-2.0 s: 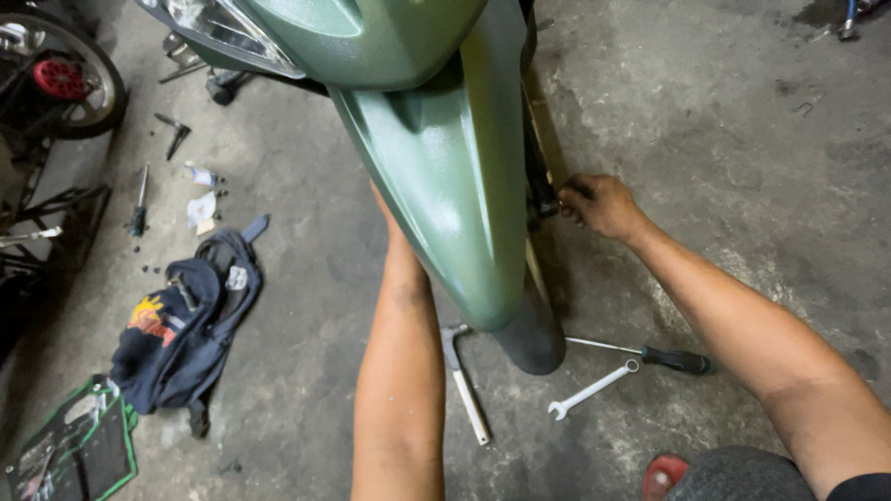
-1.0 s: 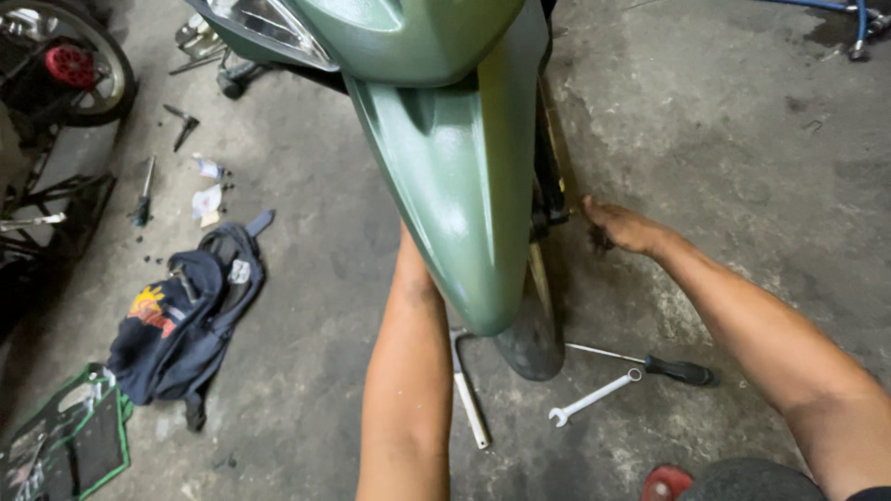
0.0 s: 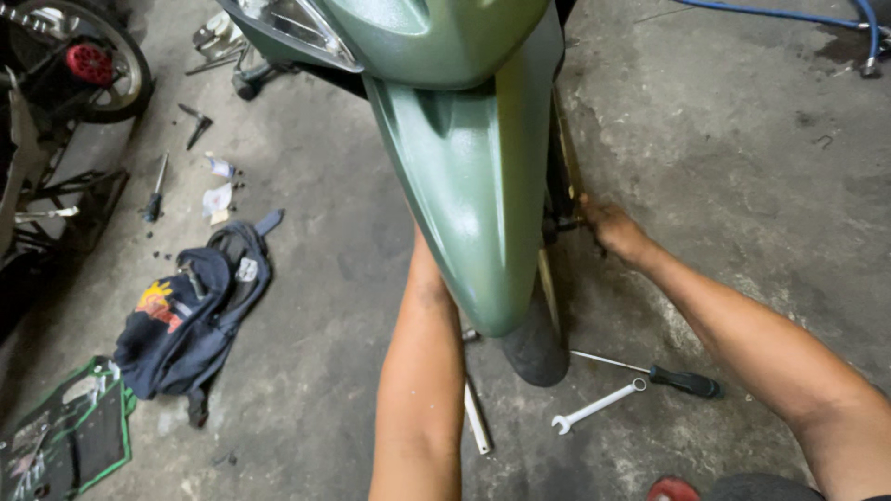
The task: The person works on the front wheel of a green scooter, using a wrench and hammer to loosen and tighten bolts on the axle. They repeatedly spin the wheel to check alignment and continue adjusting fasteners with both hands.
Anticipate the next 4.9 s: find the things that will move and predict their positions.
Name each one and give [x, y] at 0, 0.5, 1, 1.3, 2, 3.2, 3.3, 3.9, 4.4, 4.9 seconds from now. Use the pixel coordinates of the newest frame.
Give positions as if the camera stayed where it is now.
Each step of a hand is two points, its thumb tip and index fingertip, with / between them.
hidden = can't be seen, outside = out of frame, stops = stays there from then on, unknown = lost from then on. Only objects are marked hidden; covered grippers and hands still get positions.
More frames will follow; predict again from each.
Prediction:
silver combination wrench: [600, 405] [600, 405] [600, 405] [600, 405] [600, 405] [600, 405] [600, 405] [590, 438] [634, 375] [598, 268]
scooter front wheel: [536, 328] [536, 328] [538, 322] [540, 314] [541, 308] [561, 265] [562, 266] [564, 298] [541, 297] [541, 299]
left hand: [456, 165]/[473, 156] [446, 161]/[461, 151] [566, 341]/[496, 303] [566, 327]/[500, 287] [573, 322]/[509, 289] [618, 365]/[546, 309] [623, 356]/[543, 304] [596, 369]/[555, 330] [570, 321]/[493, 283] [570, 322]/[495, 287]
right hand: [579, 199]/[580, 218] [584, 200]/[582, 221] [590, 202]/[588, 218] [593, 198]/[582, 215] [582, 199]/[572, 211] [568, 195]/[563, 197] [569, 196]/[564, 197] [635, 424]/[624, 408] [644, 345]/[630, 329] [602, 236]/[607, 217]

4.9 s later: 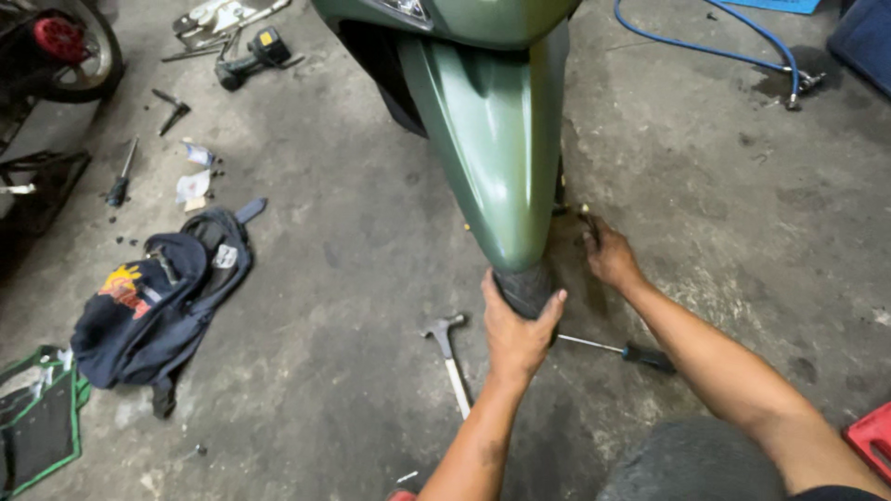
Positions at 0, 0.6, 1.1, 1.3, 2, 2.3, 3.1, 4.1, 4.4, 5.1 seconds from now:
silver combination wrench: [593, 237] [583, 249] [588, 223] [574, 221] [611, 223] [619, 204] [583, 210] [588, 213] [583, 211] [609, 266]
scooter front wheel: [526, 285] [531, 288] [531, 282] [532, 286] [536, 276] [533, 278] [534, 294] [543, 289] [545, 290] [538, 276]
left hand: [562, 293]/[492, 264] [567, 293]/[498, 263] [569, 286]/[499, 256] [570, 288]/[501, 258] [574, 283]/[504, 256] [570, 285]/[501, 258] [566, 309]/[502, 284] [557, 273]/[517, 250] [554, 269]/[515, 246] [581, 284]/[506, 252]
right hand: [581, 230]/[585, 213] [560, 229]/[561, 216] [583, 218]/[590, 205] [569, 218]/[575, 206] [572, 214]/[573, 227] [606, 213]/[611, 200] [553, 229]/[559, 218] [583, 230]/[584, 221] [569, 223]/[567, 198] [565, 241]/[560, 226]

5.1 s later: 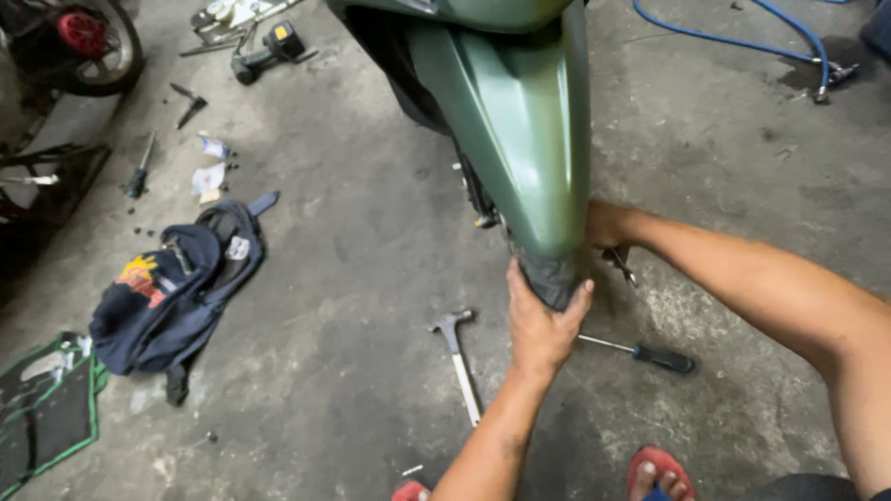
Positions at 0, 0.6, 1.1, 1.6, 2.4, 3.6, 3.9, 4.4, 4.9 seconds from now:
silver combination wrench: [620, 262] [651, 232] [649, 273] [593, 263] [499, 247] [514, 253] [515, 245] [509, 249] [507, 242]
scooter front wheel: [546, 271] [546, 265] [543, 226] [546, 225] [548, 214] [519, 215] [535, 212] [545, 221] [575, 209]
left hand: [590, 280]/[514, 247] [569, 289]/[529, 251] [584, 295]/[544, 260] [605, 326]/[558, 288] [498, 239]/[496, 236] [521, 234]/[514, 231] [519, 250]/[512, 244] [517, 258]/[498, 233] [512, 245]/[504, 248]
right hand: [576, 237]/[571, 222] [658, 251]/[660, 238] [661, 290]/[655, 273] [628, 399]/[628, 393] [610, 312]/[673, 296] [572, 247]/[599, 222] [592, 220]/[607, 201] [585, 211]/[616, 174] [628, 372]/[627, 338]

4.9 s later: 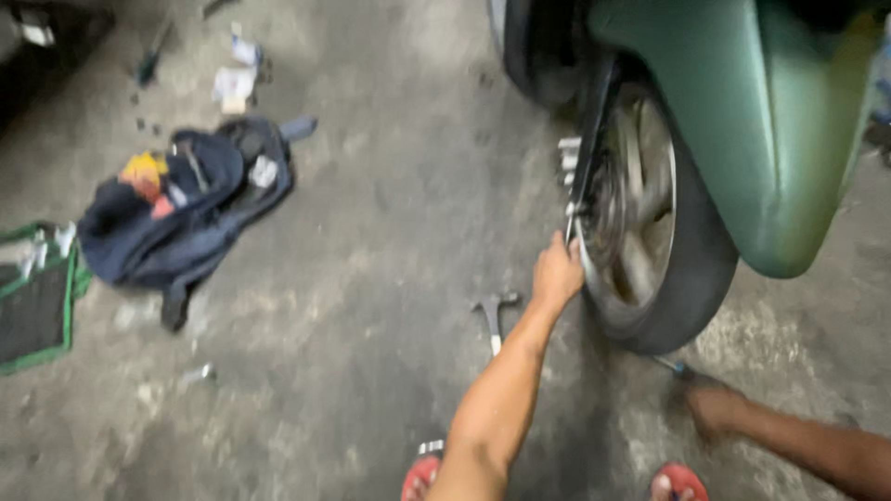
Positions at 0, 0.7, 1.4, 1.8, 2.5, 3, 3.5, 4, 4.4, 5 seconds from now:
scooter front wheel: [649, 216] [652, 218] [635, 242] [635, 242] [635, 242] [635, 242] [635, 242] [639, 242] [634, 265] [634, 265]
right hand: [658, 387]/[661, 353] [760, 190]/[759, 183] [645, 419]/[660, 387] [639, 421]/[657, 388] [638, 422]/[654, 388] [850, 369]/[851, 350] [764, 288]/[775, 278] [683, 74]/[681, 69] [623, 401]/[634, 367] [625, 403]/[643, 370]

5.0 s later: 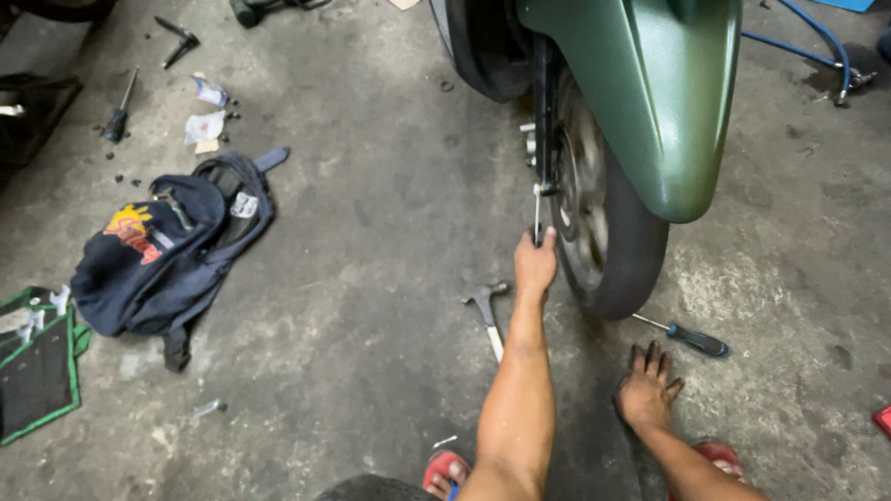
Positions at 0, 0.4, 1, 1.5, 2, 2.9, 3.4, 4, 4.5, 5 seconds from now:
silver combination wrench: [537, 220] [539, 219] [524, 218] stops
scooter front wheel: [604, 212] [604, 212] [604, 212] [604, 212] [604, 212] [604, 212] [604, 212] [604, 212] [604, 212] [607, 240]
left hand: [552, 224]/[540, 225] [553, 227]/[539, 226] [543, 225]/[528, 227] [538, 228]/[519, 220] stops
right hand: [628, 372]/[640, 337] [628, 375]/[640, 339] [796, 213]/[803, 218] [697, 183]/[679, 185] [706, 181]/[695, 198] [687, 184]/[687, 201] [669, 208]/[663, 229] [638, 217]/[637, 231] [638, 216]/[636, 224] [614, 86]/[604, 70]

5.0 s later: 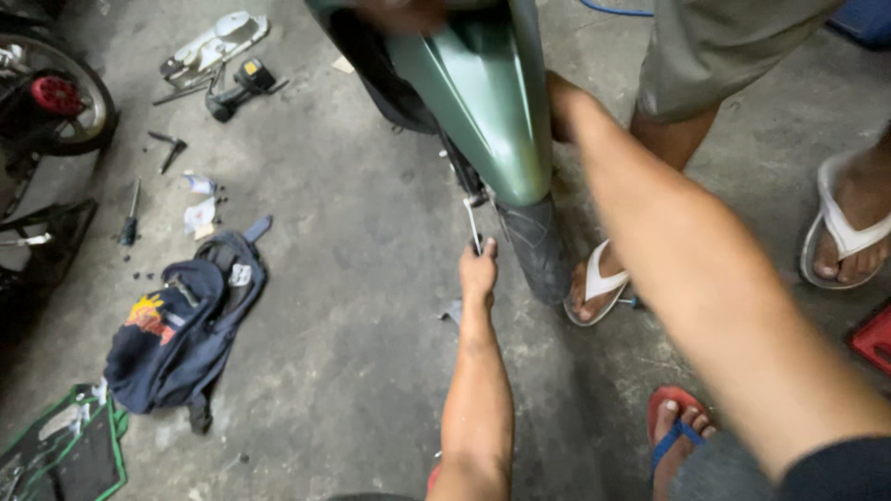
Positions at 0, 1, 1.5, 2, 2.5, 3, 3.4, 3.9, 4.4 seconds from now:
silver combination wrench: [473, 228] [472, 229] [471, 228] [472, 228] [486, 231] [504, 232] [501, 222] [505, 228] [483, 237]
scooter front wheel: [532, 234] [532, 244] [532, 244] [532, 244] [545, 215] [553, 175] [535, 183] stops
left hand: [493, 235]/[480, 231] [487, 233]/[490, 236] [488, 233]/[490, 236] [488, 233]/[490, 236] [508, 238]/[490, 242] [514, 242]/[505, 239] [497, 232]/[511, 247] [504, 232]/[507, 246] [482, 242]/[484, 250]
right hand: [501, 102]/[497, 89] [613, 347]/[621, 312] [613, 346]/[622, 312] [612, 347]/[622, 312] [624, 241]/[627, 232] [594, 264]/[633, 205] [567, 182]/[560, 167] [555, 174]/[545, 156] [563, 179]/[547, 167]

